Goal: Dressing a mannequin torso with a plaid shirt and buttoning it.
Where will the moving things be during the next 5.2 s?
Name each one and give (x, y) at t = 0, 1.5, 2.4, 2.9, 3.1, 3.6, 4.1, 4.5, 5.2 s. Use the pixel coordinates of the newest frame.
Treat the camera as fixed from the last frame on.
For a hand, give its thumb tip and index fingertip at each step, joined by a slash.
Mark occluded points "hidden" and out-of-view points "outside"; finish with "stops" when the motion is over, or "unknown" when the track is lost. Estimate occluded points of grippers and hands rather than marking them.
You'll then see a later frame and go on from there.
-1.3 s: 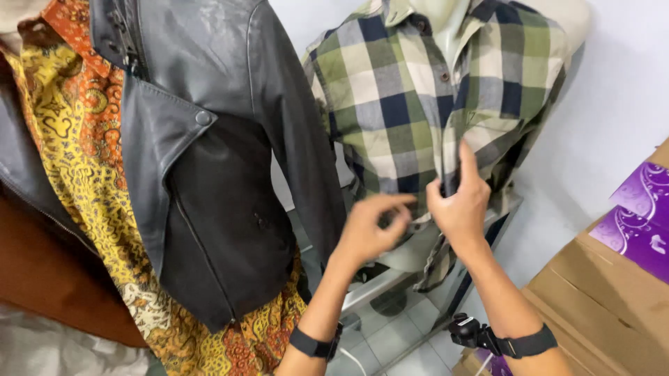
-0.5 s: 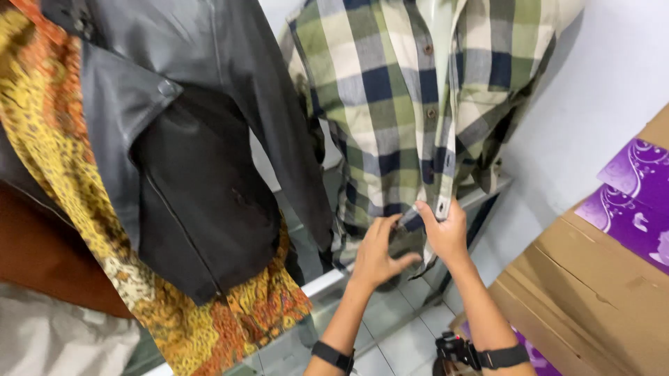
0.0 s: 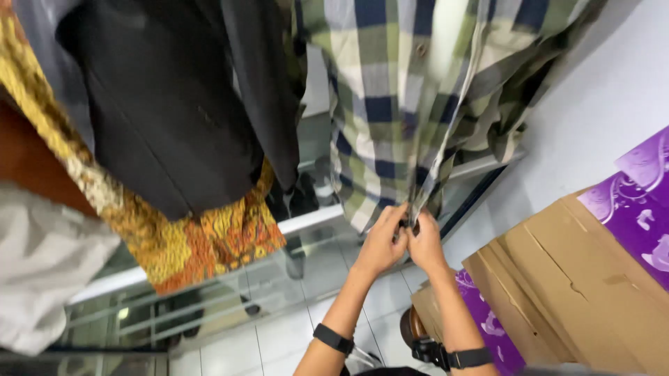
green plaid shirt: (413, 89) (395, 110) (398, 107) (395, 106) (394, 108) (397, 105) stops
left hand: (402, 231)/(406, 203) (396, 225)/(397, 211) (397, 222)/(396, 214) (398, 222)/(398, 216) (396, 223)/(398, 217) (397, 217)/(395, 216) (399, 220)/(388, 216) (400, 222)/(390, 213) (405, 208)/(403, 194)
right hand: (404, 222)/(409, 207) (411, 222)/(417, 222) (405, 223)/(410, 221) (403, 226)/(408, 222) (408, 227)/(404, 224) (403, 225)/(402, 219) (412, 216)/(408, 216) (410, 220)/(406, 218) (410, 209)/(413, 208)

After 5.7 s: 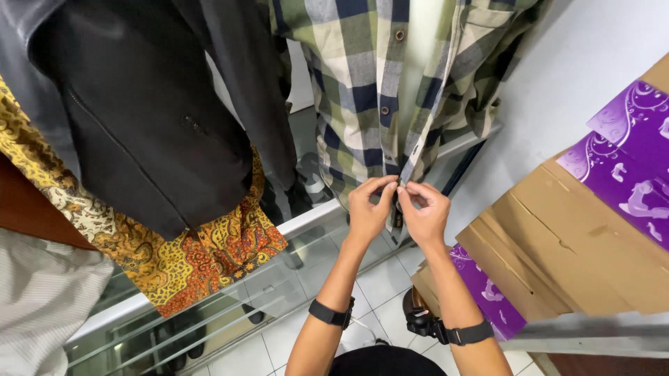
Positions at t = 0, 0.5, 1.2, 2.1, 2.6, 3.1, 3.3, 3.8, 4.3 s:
green plaid shirt: (392, 78) (406, 79) (402, 78) (409, 85) (413, 80) (410, 79) (409, 81) (411, 77) (409, 75)
left hand: (393, 184)/(395, 176) (408, 183)/(407, 177) (402, 175)/(389, 165) (411, 172)/(412, 162) (413, 167)/(414, 160) (413, 167)/(416, 161) (413, 168)/(415, 163) (410, 159)/(409, 156) (405, 156)/(391, 152)
right hand: (401, 189)/(403, 185) (410, 190)/(409, 186) (414, 179)/(413, 177) (421, 177)/(422, 171) (422, 172)/(424, 164) (420, 173)/(423, 165) (426, 175)/(423, 167) (414, 169)/(419, 166) (421, 166)/(421, 163)

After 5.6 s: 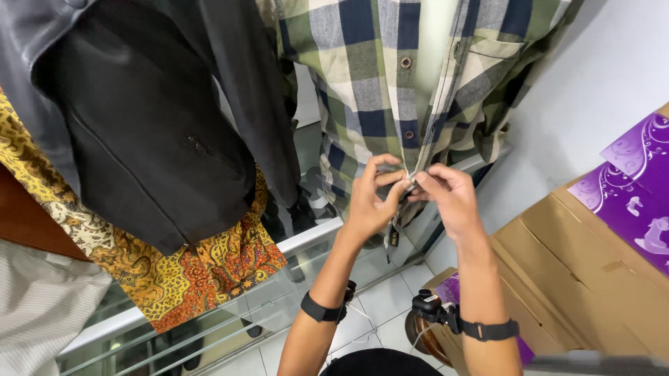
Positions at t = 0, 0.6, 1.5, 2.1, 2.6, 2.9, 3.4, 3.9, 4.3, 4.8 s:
green plaid shirt: (406, 89) (411, 98) (409, 100) (406, 102) (398, 103) (399, 103) (407, 103) (407, 96) (414, 105) (408, 104)
left hand: (407, 181)/(395, 160) (416, 187)/(412, 178) (405, 175)/(402, 166) (416, 150)/(409, 135) (402, 145)/(401, 132) (404, 144)/(402, 136) (412, 133)/(411, 136) (419, 144)/(402, 122) (415, 89)/(407, 72) (421, 64)/(416, 56)
right hand: (421, 175)/(416, 179) (425, 182)/(431, 172) (428, 182)/(426, 174) (428, 141)/(438, 132) (411, 148)/(415, 132) (418, 152)/(411, 137) (415, 144)/(419, 137) (423, 134)/(420, 128) (422, 79)/(441, 64) (449, 73)/(445, 49)

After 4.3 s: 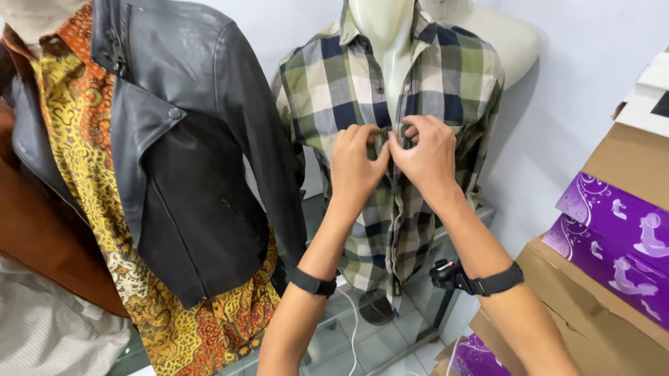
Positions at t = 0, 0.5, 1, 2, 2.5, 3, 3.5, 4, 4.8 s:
green plaid shirt: (389, 157) (374, 157) (367, 152) (367, 146) (382, 141) (386, 139) (387, 152) (373, 150) (365, 150)
left hand: (387, 144)/(378, 132) (386, 125)/(381, 120) (390, 119)/(392, 114) (398, 120)/(397, 115) (406, 111)/(402, 112) (398, 116)/(389, 99) (388, 85)/(384, 66) (386, 74)/(384, 70) (385, 66)/(385, 62)
right hand: (392, 135)/(405, 122) (413, 128)/(406, 111) (402, 125)/(403, 118) (408, 125)/(414, 113) (409, 122)/(422, 117) (414, 117)/(415, 110) (395, 68)/(410, 65) (397, 73)/(405, 57) (402, 67)/(404, 56)

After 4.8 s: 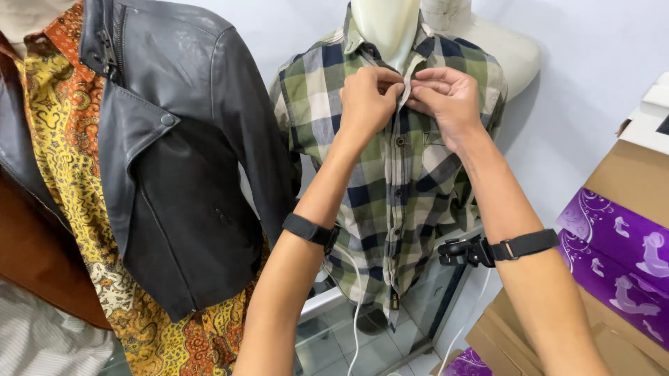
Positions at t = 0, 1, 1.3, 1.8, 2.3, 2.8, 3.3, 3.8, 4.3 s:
green plaid shirt: (393, 167) (394, 171) (394, 162) (377, 146) (327, 138) (271, 164) stops
cream glossy mannequin torso: (390, 40) (390, 40) (390, 40) (380, 35) (295, 44) (256, 46) stops
white mannequin torso with taped neck: (510, 63) (510, 63) (510, 63) (510, 63) (510, 63) (510, 63) (394, 101) (387, 84) (403, 99)
left hand: (400, 84)/(399, 80) (397, 85)/(379, 63) (397, 96)/(393, 80) (401, 146)/(376, 97) (333, 167)/(318, 134) (394, 183)/(367, 161) (390, 174)/(337, 157) (376, 172)/(332, 157) (404, 149)/(388, 120)
right hand: (417, 85)/(418, 75) (404, 89)/(417, 81) (425, 102)/(446, 90) (415, 140)/(463, 130) (377, 171)/(374, 160) (421, 166)/(442, 152) (447, 137)/(424, 137) (440, 127)/(424, 130) (440, 73)/(472, 48)

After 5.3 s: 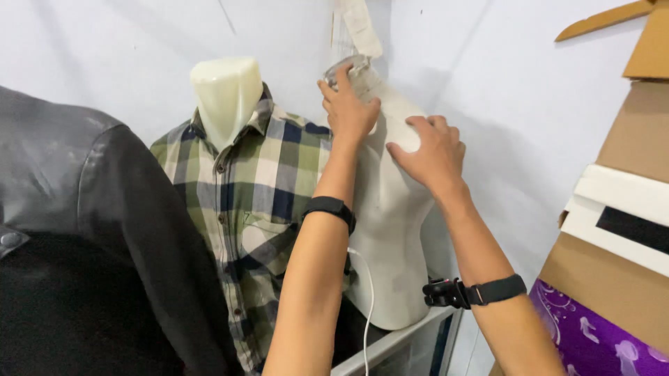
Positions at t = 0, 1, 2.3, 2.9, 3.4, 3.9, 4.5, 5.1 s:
white mannequin torso with taped neck: (389, 198) (407, 232) (469, 254) (482, 355) outside outside hidden hidden
left hand: (377, 102)/(347, 63) (434, 121)/(404, 102) (475, 172)/(427, 123) (440, 224)/(389, 181) unknown
right hand: (392, 143)/(413, 116) (424, 170)/(461, 84) (474, 207)/(500, 119) (435, 260)/(438, 171) unknown

